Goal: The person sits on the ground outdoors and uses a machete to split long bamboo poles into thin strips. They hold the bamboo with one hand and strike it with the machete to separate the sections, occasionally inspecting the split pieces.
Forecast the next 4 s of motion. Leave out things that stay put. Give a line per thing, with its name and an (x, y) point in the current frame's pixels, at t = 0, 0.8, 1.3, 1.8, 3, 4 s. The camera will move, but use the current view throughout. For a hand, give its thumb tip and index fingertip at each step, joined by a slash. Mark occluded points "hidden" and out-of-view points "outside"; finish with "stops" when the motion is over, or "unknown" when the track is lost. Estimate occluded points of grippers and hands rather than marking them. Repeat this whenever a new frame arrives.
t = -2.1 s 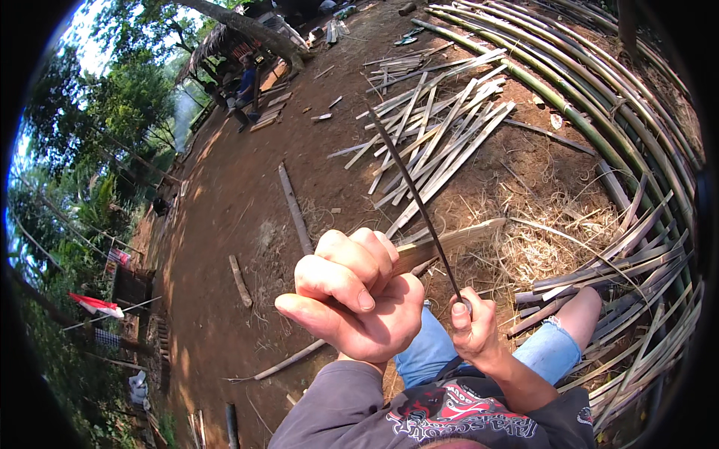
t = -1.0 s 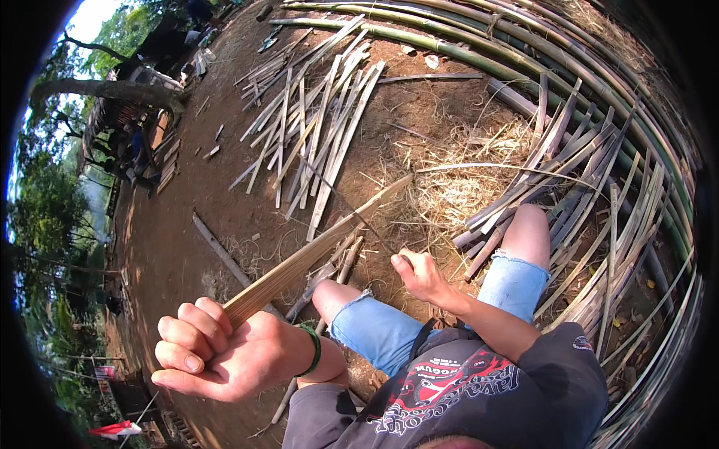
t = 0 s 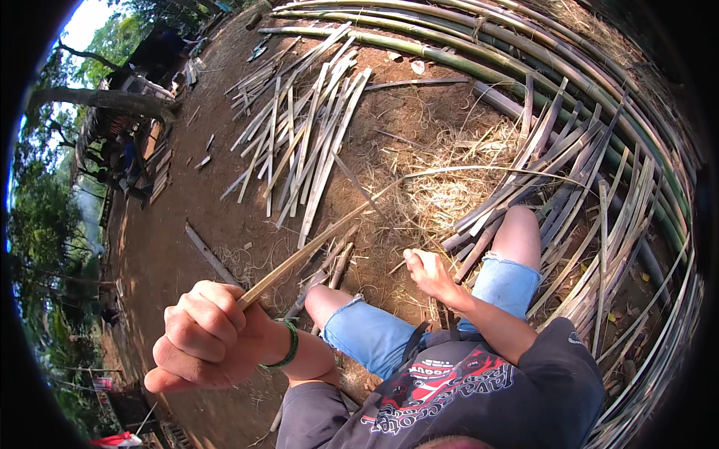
machete with dark blade and wooden handle: (375, 208) (409, 203) (400, 108) outside (421, 217) (399, 214)
long pale split bamboo strip: (324, 237) (316, 213) (370, 163) (426, 101) (240, 262) (261, 268)
left hand: (142, 383)/(211, 373) (112, 311)/(185, 311) (129, 71)/(284, 40) (316, 198)/(341, 183) (129, 307)/(143, 278) (211, 306)/(221, 276)
right hand: (410, 250)/(417, 264) (416, 222)/(416, 236) (387, 177)/(398, 163) (445, 73)/(436, 82) (436, 221)/(431, 246) (398, 240)/(402, 253)

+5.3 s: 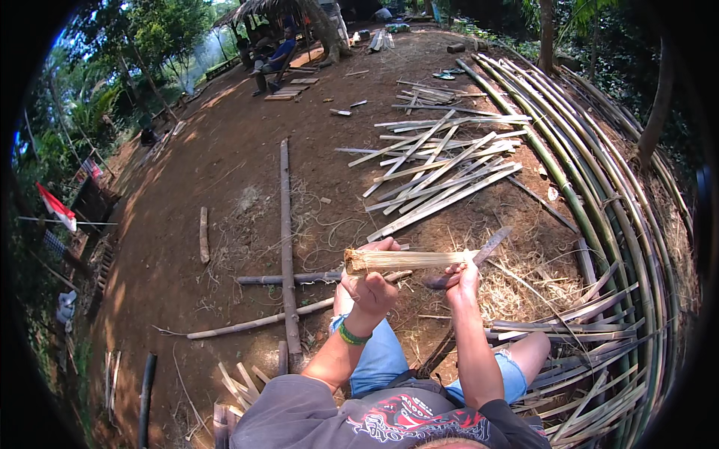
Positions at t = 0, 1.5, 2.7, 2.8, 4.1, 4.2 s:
machete with dark blade and wooden handle: (479, 257) (492, 255) (462, 265) (463, 264) stops
long pale split bamboo strip: (416, 260) (437, 257) (413, 270) (412, 268) (407, 261) (407, 262)
left hand: (375, 278)/(388, 241) (345, 291)/(356, 298) (383, 302)/(364, 256) (384, 301)/(364, 254) (360, 231)/(368, 244) (350, 226)/(363, 243)
right hand: (470, 250)/(467, 264) (483, 246)/(485, 257) (454, 259)/(454, 271) stops

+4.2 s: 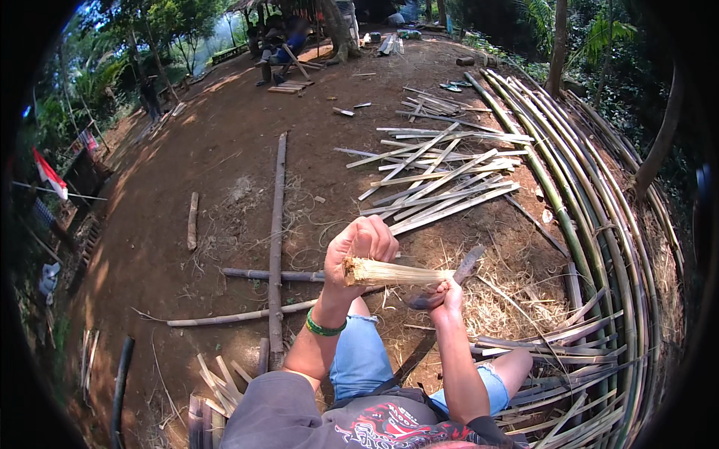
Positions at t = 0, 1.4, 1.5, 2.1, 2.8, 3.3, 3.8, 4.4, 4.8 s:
machete with dark blade and wooden handle: (460, 274) (457, 283) (459, 285) (465, 275) (439, 270) (444, 273) (447, 296) (440, 341) (442, 336)
long pale split bamboo strip: (404, 274) (415, 267) (417, 259) (447, 231) (451, 234) (451, 235) (426, 225) (330, 166) (328, 174)
left hand: (359, 236)/(369, 253) (308, 260)/(364, 260) (300, 249)/(360, 251) (361, 208)/(404, 225) (364, 218)/(411, 229) (372, 218)/(414, 231) (329, 187)/(370, 205) (148, 204)/(197, 199) (150, 204)/(200, 200)
right hand: (448, 272)/(446, 281) (448, 282)/(443, 291) (448, 292)/(443, 301) (445, 313)/(442, 324) (422, 321)/(431, 330) (427, 325)/(433, 331) (435, 329)/(435, 340) (433, 357)/(435, 360) (437, 350)/(438, 357)

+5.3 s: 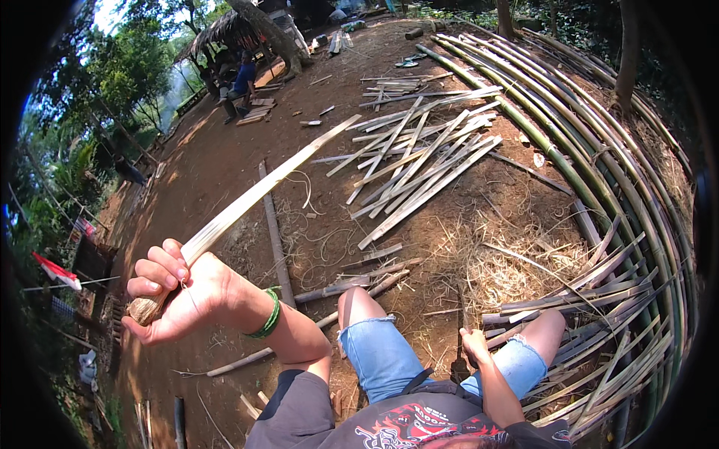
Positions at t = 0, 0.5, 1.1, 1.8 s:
machete with dark blade and wooden handle: (465, 315) (463, 313) (470, 260) (462, 320)
long pale split bamboo strip: (261, 189) (374, 224) (407, 215) (399, 228)
left hand: (121, 320)/(159, 295) (265, 244)/(315, 244) (340, 213)/(378, 223) (303, 246)/(359, 245)
right hand: (462, 329)/(468, 335) (466, 322)/(466, 336) (471, 292)/(465, 300) (468, 323)/(459, 337)

